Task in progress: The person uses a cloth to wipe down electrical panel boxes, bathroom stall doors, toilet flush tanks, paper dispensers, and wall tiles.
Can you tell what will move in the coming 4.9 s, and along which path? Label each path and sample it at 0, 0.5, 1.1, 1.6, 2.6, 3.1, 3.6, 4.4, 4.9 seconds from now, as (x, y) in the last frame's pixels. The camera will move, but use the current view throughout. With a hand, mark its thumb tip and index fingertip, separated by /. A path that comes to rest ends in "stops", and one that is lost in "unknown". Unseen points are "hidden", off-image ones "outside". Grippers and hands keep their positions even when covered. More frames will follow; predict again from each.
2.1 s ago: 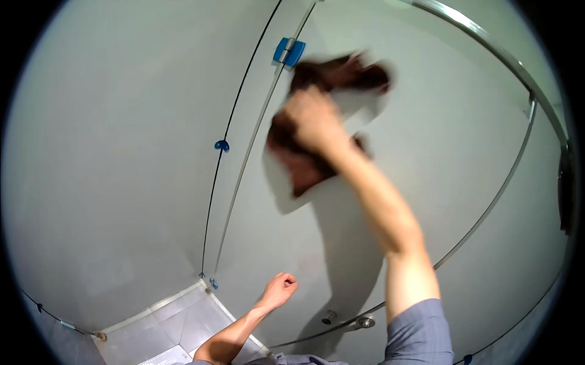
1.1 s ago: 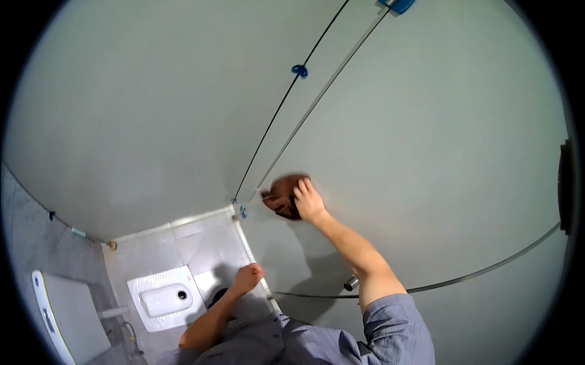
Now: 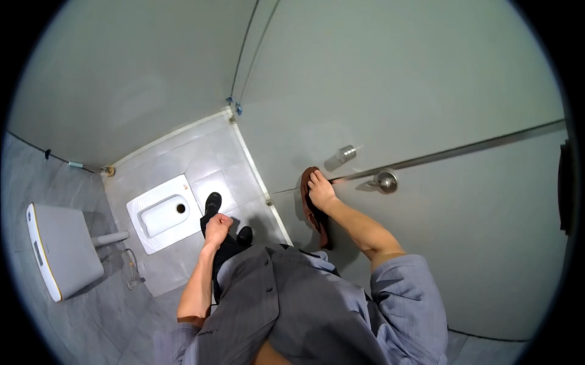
brown cleaning cloth: (314, 203) (323, 182) (268, 121) (195, 65) outside hidden hidden hidden hidden
left hand: (231, 220)/(229, 222) (242, 207)/(240, 208) (201, 204)/(199, 207) (183, 69)/(203, 74) (215, 5)/(214, 1) outside outside (82, 16)/(80, 14) (89, 27)/(88, 25)
right hand: (313, 195)/(315, 189) (341, 202)/(341, 190) (274, 116)/(275, 111) (195, 92)/(198, 77) outside unknown

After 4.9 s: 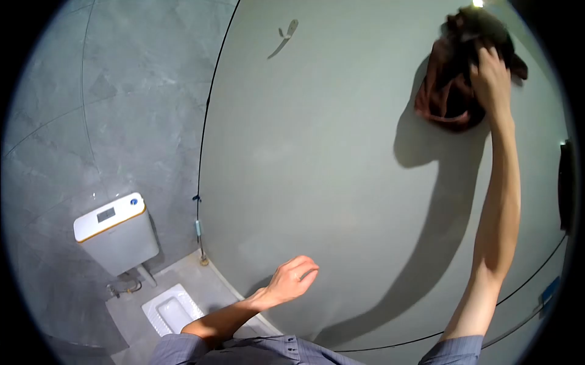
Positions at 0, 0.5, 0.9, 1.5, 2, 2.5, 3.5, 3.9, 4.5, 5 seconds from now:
brown cleaning cloth: (466, 69) (282, 262) (324, 200) (303, 313) (260, 134) (227, 122) (249, 278) (219, 225) (126, 258) (77, 225)
left hand: (315, 272)/(317, 268) (266, 308)/(266, 306) (261, 321)/(260, 320) (252, 342)/(250, 341) (237, 291)/(237, 290) (204, 277)/(205, 277) (187, 305)/(187, 306) (175, 303)/(175, 304) (167, 343)/(169, 345) (169, 344)/(170, 344)
right hand: (465, 58)/(465, 42) (285, 271)/(280, 260) (332, 204)/(327, 199) (310, 318)/(304, 311) (266, 144)/(263, 134) (228, 110)/(229, 99) (252, 282)/(248, 277) (227, 226)/(227, 223) (121, 247)/(119, 243) (81, 233)/(72, 221)

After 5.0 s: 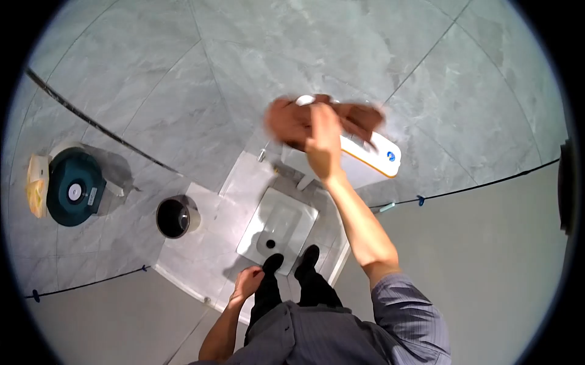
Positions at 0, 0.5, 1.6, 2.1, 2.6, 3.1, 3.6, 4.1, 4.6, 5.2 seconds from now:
brown cleaning cloth: (318, 120) (400, 79) outside hidden (265, 67) hidden hidden outside (129, 132) (123, 162)
left hand: (262, 273)/(261, 272) (277, 267)/(273, 264) (242, 277)/(243, 282) (211, 176)/(213, 180) (221, 249)/(221, 253) (181, 222)/(184, 225) (51, 117)/(37, 112) unknown
right hand: (314, 132)/(315, 109) (419, 92)/(415, 83) unknown

